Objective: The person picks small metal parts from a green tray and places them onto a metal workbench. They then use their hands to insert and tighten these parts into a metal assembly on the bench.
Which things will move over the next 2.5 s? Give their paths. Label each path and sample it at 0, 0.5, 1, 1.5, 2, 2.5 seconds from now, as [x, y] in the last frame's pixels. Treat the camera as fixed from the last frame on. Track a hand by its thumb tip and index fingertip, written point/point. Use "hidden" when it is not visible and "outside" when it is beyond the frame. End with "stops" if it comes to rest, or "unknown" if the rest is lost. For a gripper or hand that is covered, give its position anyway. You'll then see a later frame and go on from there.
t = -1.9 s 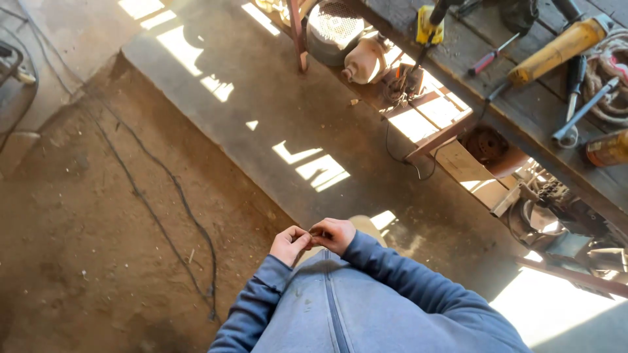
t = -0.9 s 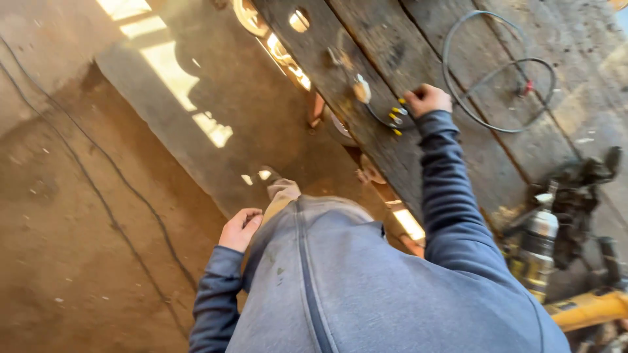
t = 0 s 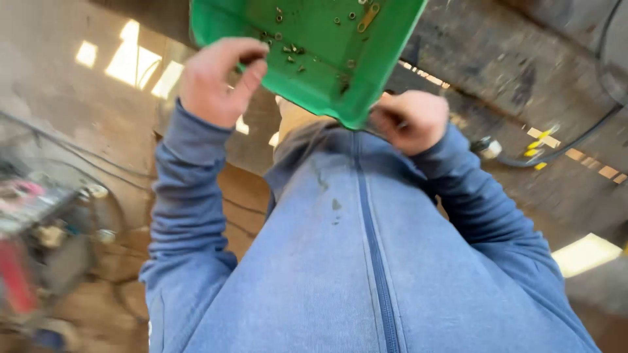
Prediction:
right hand: [376, 111]/[373, 103] [319, 93]/[326, 82] [332, 98]/[338, 89] [333, 101]/[340, 92] [388, 130]/[365, 116] [363, 114]/[367, 120]

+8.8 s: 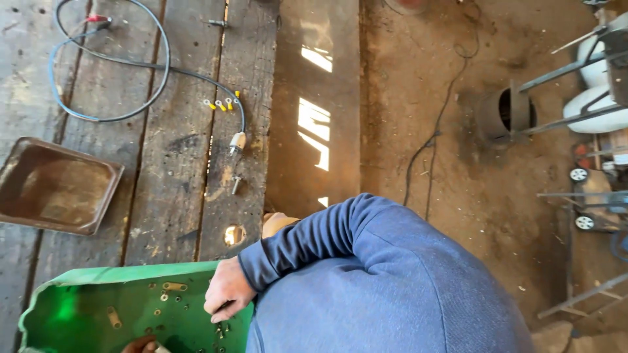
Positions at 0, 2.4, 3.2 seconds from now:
bunch of flat metal link plates: [174, 286] [174, 286] [160, 340]
left hand: [162, 340]/[159, 330] [139, 346]/[131, 345] [158, 346]/[140, 340]
right hand: [218, 323]/[224, 308] [147, 254]/[133, 251] [170, 298]/[162, 295]

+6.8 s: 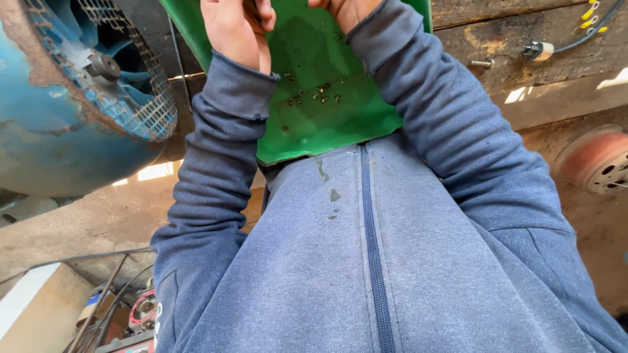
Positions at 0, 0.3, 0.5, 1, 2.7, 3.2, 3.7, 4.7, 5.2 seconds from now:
bunch of flat metal link plates: [255, 12] [254, 14] [258, 14] hidden hidden [270, 27] [356, 176] [344, 206] [373, 204]
handful of small metal nuts: [299, 94] [299, 94] [299, 94] [299, 94] hidden [467, 127] [424, 147] [351, 180] [366, 204]
left hand: outside outside outside/[257, 5] outside/[262, 8] unknown

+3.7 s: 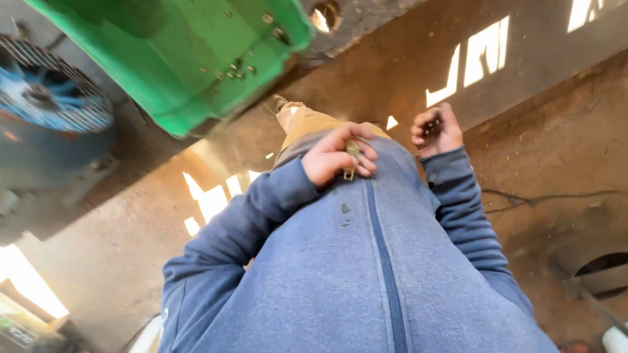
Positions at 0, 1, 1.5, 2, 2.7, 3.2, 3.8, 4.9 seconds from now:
bunch of flat metal link plates: [351, 160] [353, 204] [397, 206] [410, 204] [425, 206] [434, 209] [448, 163] [426, 140]
handful of small metal nuts: [432, 127] [373, 200] [413, 231] hidden hidden hidden hidden [576, 131]
left hand: [349, 157]/[366, 130] [345, 200]/[364, 204] [389, 197]/[389, 201] [395, 204]/[400, 201] [419, 206]/[419, 199] [430, 206]/[431, 202] [440, 160]/[445, 153] [417, 144]/[413, 137]
right hand: [440, 102]/[427, 119] [377, 165]/[382, 145] [406, 196]/[395, 196] [426, 200]/[413, 208] [372, 220]/[365, 221] [466, 208]/[459, 207] [510, 114]/[513, 106] [425, 140]/[425, 134]

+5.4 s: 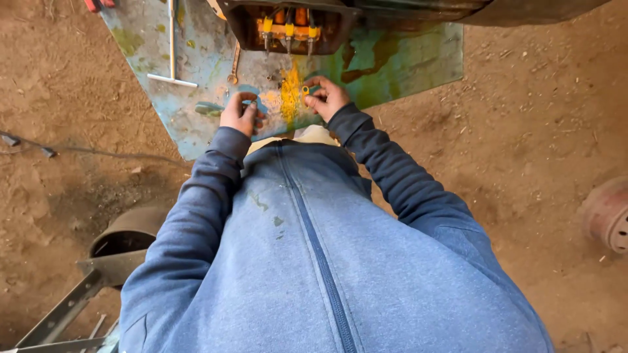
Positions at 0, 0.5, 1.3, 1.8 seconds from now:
bunch of flat metal link plates: [305, 91] [292, 101] [271, 116] [276, 117]
left hand: [255, 104]/[256, 98] [266, 114]/[268, 111] [262, 120]/[269, 110] [262, 99]/[263, 92]
right hand: [306, 100]/[306, 87] [303, 101]/[304, 88] [380, 18]/outside [400, 34]/outside

